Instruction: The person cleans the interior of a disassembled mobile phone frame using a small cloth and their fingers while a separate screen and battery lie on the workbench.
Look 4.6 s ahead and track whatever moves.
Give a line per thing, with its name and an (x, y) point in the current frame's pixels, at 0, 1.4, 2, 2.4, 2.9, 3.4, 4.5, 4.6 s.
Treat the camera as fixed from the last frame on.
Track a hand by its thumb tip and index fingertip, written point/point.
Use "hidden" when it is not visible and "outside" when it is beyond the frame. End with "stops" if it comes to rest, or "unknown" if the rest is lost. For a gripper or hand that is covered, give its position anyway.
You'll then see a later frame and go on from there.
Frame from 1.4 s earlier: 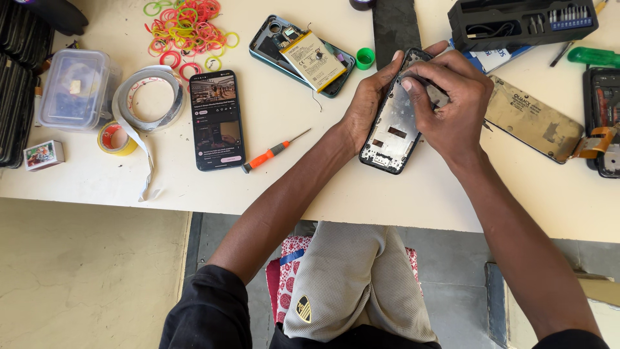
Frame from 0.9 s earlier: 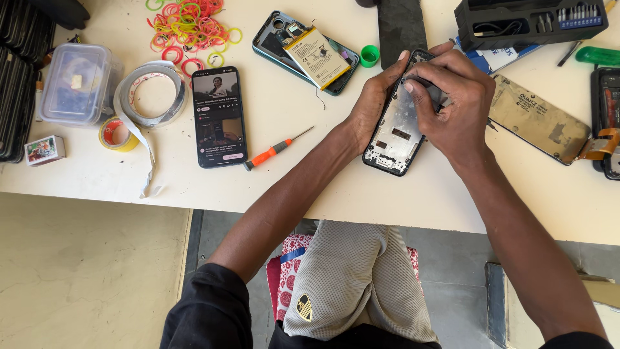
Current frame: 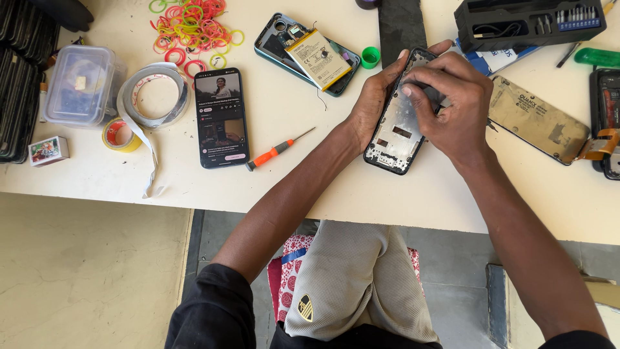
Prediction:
disassembled phone frame: (403, 111) (406, 111) (415, 105) (416, 104) (416, 103) (416, 101) stops
small dark cloth piece: (434, 95) (462, 89) (424, 104) (426, 95) (417, 88) (419, 88) (447, 65) (444, 78)
left hand: (404, 51)/(444, 47) (403, 51)/(438, 70) (391, 47)/(436, 36) (379, 51)/(426, 35) (381, 51)/(425, 30) (380, 50)/(423, 33) (396, 41)/(440, 40) (396, 46)/(443, 39)
right hand: (406, 87)/(410, 77) (449, 65)/(445, 66) (396, 97)/(404, 83) (397, 97)/(402, 89) (396, 94)/(403, 89) (397, 92)/(404, 89) (434, 70)/(430, 52) (428, 78)/(427, 62)

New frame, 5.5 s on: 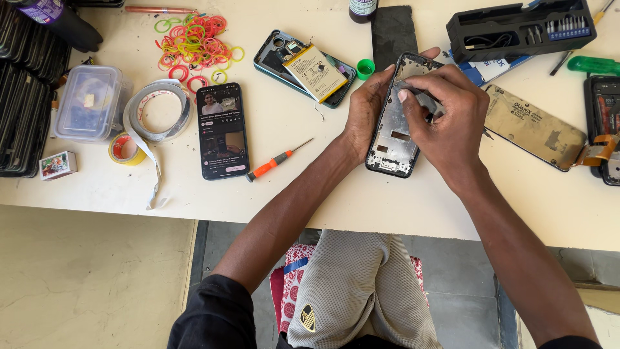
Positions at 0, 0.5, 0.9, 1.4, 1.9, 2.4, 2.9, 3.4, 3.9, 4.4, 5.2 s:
small dark cloth piece: (426, 102) (423, 104) (413, 110) (425, 100) (415, 109) (415, 110) (417, 108) (409, 118) (412, 109) (410, 115) (406, 117)
left hand: (390, 65)/(425, 71) (389, 67)/(416, 79) (387, 65)/(421, 67) (387, 70)/(414, 78) (385, 69)/(416, 73) (382, 72)/(411, 77) (383, 67)/(414, 73) (380, 66)/(412, 72) (380, 66)/(411, 70) (378, 68)/(409, 73) (375, 68)/(406, 73)
right hand: (407, 94)/(408, 83) (402, 96)/(405, 88) (394, 106)/(395, 95) (405, 95)/(407, 87) (397, 102)/(397, 92) (395, 104)/(394, 94) (397, 101)/(397, 90) (390, 115)/(388, 103) (393, 104)/(392, 94) (391, 113)/(388, 102) (389, 117)/(387, 105)

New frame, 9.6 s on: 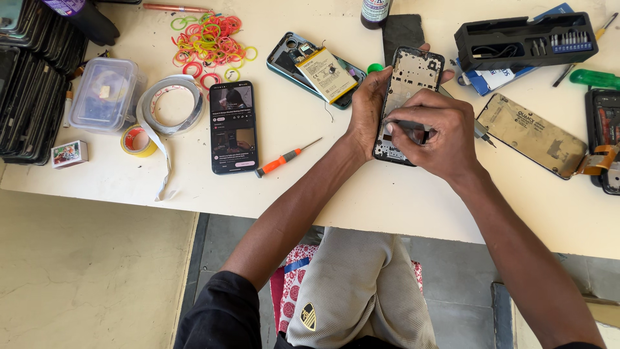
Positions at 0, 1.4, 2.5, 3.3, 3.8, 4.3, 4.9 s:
disassembled phone frame: (408, 107) (409, 101) (406, 102) (409, 105) (417, 113) (431, 135) (431, 136)
small dark cloth piece: (410, 126) (401, 143) (400, 146) (419, 128) hidden hidden (420, 124)
left hand: (384, 69)/(413, 73) (384, 68)/(423, 70) (386, 67)/(426, 63) (385, 65)/(403, 68) (401, 78)/(422, 75) (409, 68)/(442, 116) (403, 94)/(422, 124)
right hand: (395, 129)/(391, 115) (385, 144)/(382, 135) (383, 149)/(378, 139) (397, 121)/(396, 121) (424, 112)/(413, 112) (415, 101)/(440, 115) (394, 118)/(394, 109)

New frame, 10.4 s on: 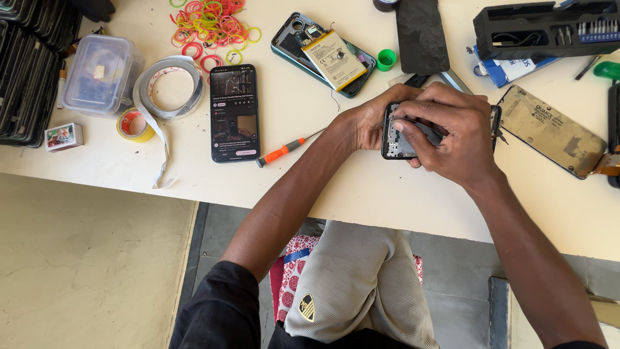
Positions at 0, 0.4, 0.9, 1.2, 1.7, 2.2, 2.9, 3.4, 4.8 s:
disassembled phone frame: (441, 131) (439, 131) (440, 130) (439, 131) (438, 130) (437, 133) (437, 131) (440, 127) (434, 78)
left hand: (416, 86)/(431, 119) (416, 86)/(431, 123) (417, 85)/(427, 119) (416, 85)/(429, 119) (412, 82)/(432, 113) (416, 86)/(430, 117) (413, 86)/(427, 118) (412, 85)/(426, 111) (417, 56)/(450, 35)
right hand: (399, 125)/(400, 111) (397, 119)/(399, 105) (399, 113)/(403, 99) (397, 117)/(399, 103) (396, 126)/(397, 109) (395, 129)/(395, 116) (393, 138)/(392, 123) (395, 131)/(395, 118) (384, 129)/(389, 108)

